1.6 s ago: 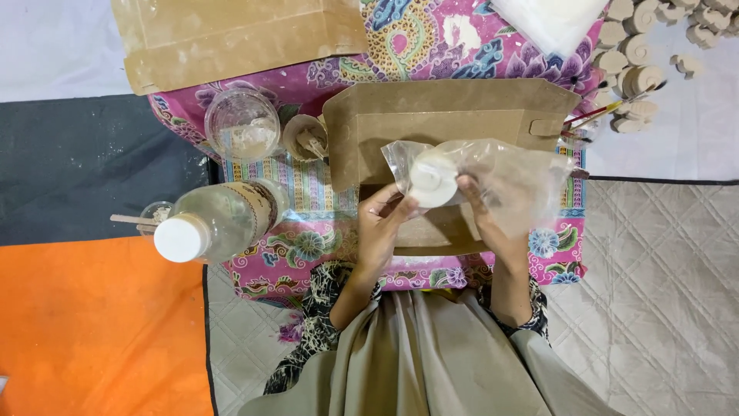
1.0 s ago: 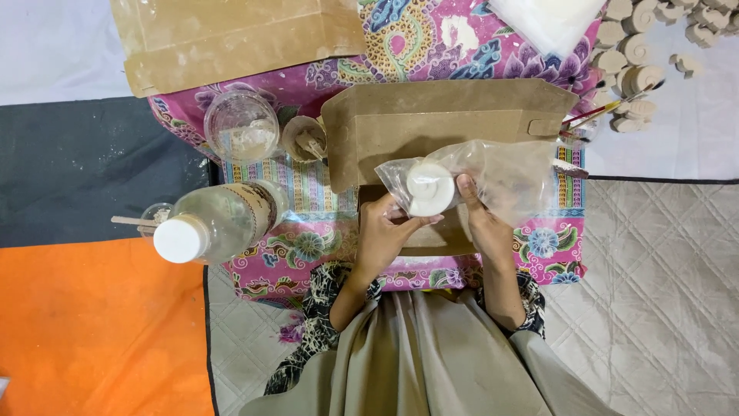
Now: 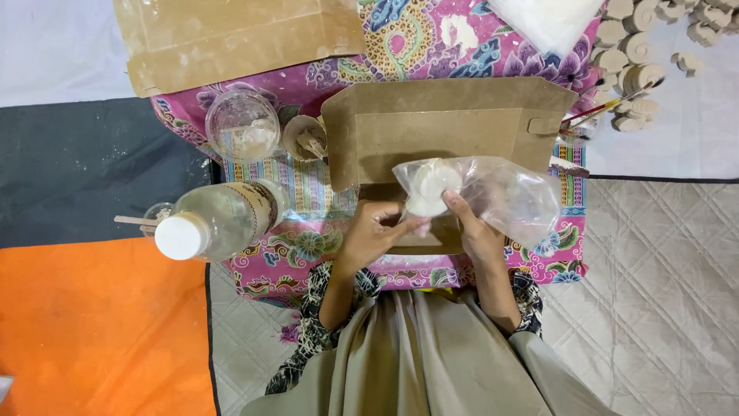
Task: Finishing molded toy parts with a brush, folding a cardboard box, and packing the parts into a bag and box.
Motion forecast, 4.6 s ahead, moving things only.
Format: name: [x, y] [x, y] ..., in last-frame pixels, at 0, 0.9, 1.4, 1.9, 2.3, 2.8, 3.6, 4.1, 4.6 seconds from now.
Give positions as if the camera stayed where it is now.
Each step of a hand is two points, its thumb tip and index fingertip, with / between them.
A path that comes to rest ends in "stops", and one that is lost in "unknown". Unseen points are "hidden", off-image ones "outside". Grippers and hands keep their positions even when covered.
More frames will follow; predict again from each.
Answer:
clear plastic bag: [483, 194] [480, 199] [476, 187] [472, 180] [463, 182] [450, 161] [437, 174] [430, 176] [430, 188]
white molded spiral shell: [433, 187] [431, 184] [441, 197] [432, 197] [426, 196] [414, 194] [391, 195] [381, 197] [375, 196]
left hand: [429, 224]/[423, 228] [396, 188]/[398, 183] [429, 193]/[427, 174] [436, 203]/[434, 186] [450, 214]/[436, 192] [429, 213]/[422, 193] [422, 211]/[405, 191] [412, 208]/[394, 189] [381, 203]/[370, 180]
right hand: [441, 194]/[455, 177] [430, 196]/[436, 188] [453, 185]/[457, 165] [467, 189]/[463, 170] [450, 194]/[462, 187] [430, 212]/[451, 195] [466, 187]/[512, 157] [475, 173]/[495, 172] [484, 197]/[486, 147]

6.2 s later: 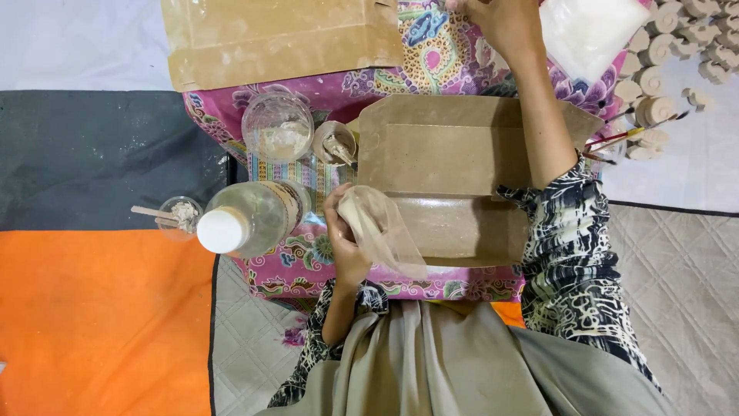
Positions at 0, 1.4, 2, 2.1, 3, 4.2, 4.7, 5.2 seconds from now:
clear plastic bag: [381, 229] [424, 198] [422, 197] [421, 194] [444, 204] [453, 207] stops
white molded spiral shell: [360, 213] [368, 211] [375, 210] [379, 207] [409, 235] [421, 242] [419, 246] [416, 233]
white molded dolphin: hidden [495, 186] [464, 191] [465, 187] [457, 194] [449, 207] [446, 216] [452, 211]
left hand: [390, 228]/[345, 190] [404, 212]/[353, 187] [411, 216]/[348, 187] [416, 222]/[336, 178] [416, 221]/[413, 190] [418, 224]/[428, 219] [419, 229]/[424, 233] [432, 219]/[427, 203]

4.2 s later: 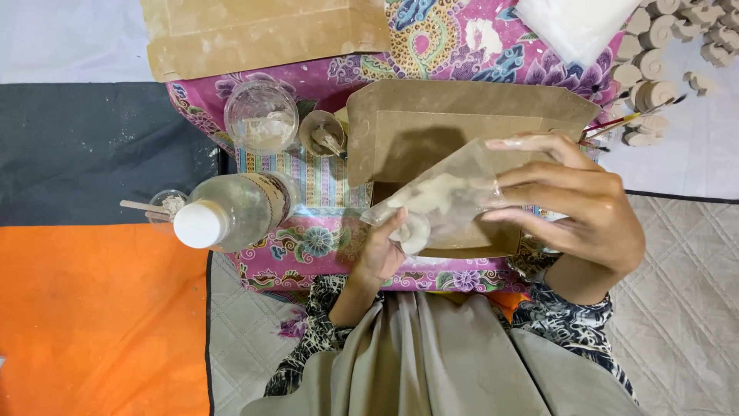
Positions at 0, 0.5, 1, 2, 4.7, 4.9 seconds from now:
clear plastic bag: [436, 194] [440, 201] [441, 199] [443, 196] [403, 204] [402, 202]
white molded spiral shell: [408, 231] [405, 236] [402, 222] [399, 219] [354, 240] [352, 239]
white molded dolphin: [432, 194] [430, 205] [437, 199] [432, 196] [383, 215] [380, 214]
left hand: [404, 212]/[415, 207] [405, 218]/[411, 222] [417, 207]/[413, 192] [402, 199]/[419, 189] [353, 222]/[363, 212] [347, 219]/[360, 206]
right hand: [487, 231]/[489, 203] [481, 210]/[465, 209] [481, 191]/[466, 190] [487, 195]/[485, 188] [454, 8]/[471, 9] [462, 74]/[472, 47]

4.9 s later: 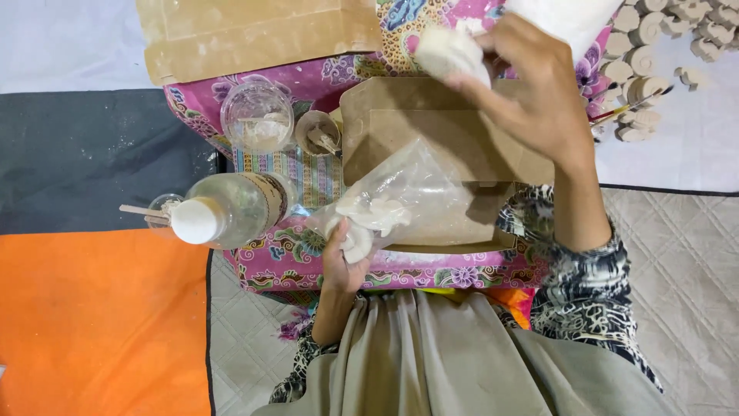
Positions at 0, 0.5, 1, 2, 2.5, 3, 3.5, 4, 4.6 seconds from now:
clear plastic bag: [398, 201] [399, 208] [404, 214] [411, 218] [406, 221] [420, 218] [464, 216] [447, 218] [449, 218]
white molded spiral shell: [350, 239] [352, 242] [362, 246] [372, 249] [367, 251] [381, 250] [419, 230] [411, 212] [411, 209]
white molded dolphin: [376, 214] [377, 218] [394, 221] [404, 228] [398, 232] [413, 230] [457, 224] [440, 220] [437, 217]
white molded fish: [451, 57] [478, 166] [451, 189] [431, 203] [421, 208] [440, 206] [488, 210] [465, 211] [463, 211]
left hand: [344, 219]/[357, 206] [347, 224]/[361, 216] [368, 248]/[351, 229] [410, 206]/[448, 282] [404, 213]/[467, 243] [394, 228]/[441, 211] [426, 238]/[415, 204] [424, 225]/[398, 189] [411, 231]/[425, 202]
right hand: [450, 73]/[458, 46] [478, 183]/[476, 147] [473, 188]/[467, 165] [469, 197]/[452, 190] [469, 204]/[457, 182] [479, 201]/[472, 195] [524, 208]/[519, 202] [492, 223]/[484, 217] [487, 215]/[487, 204]

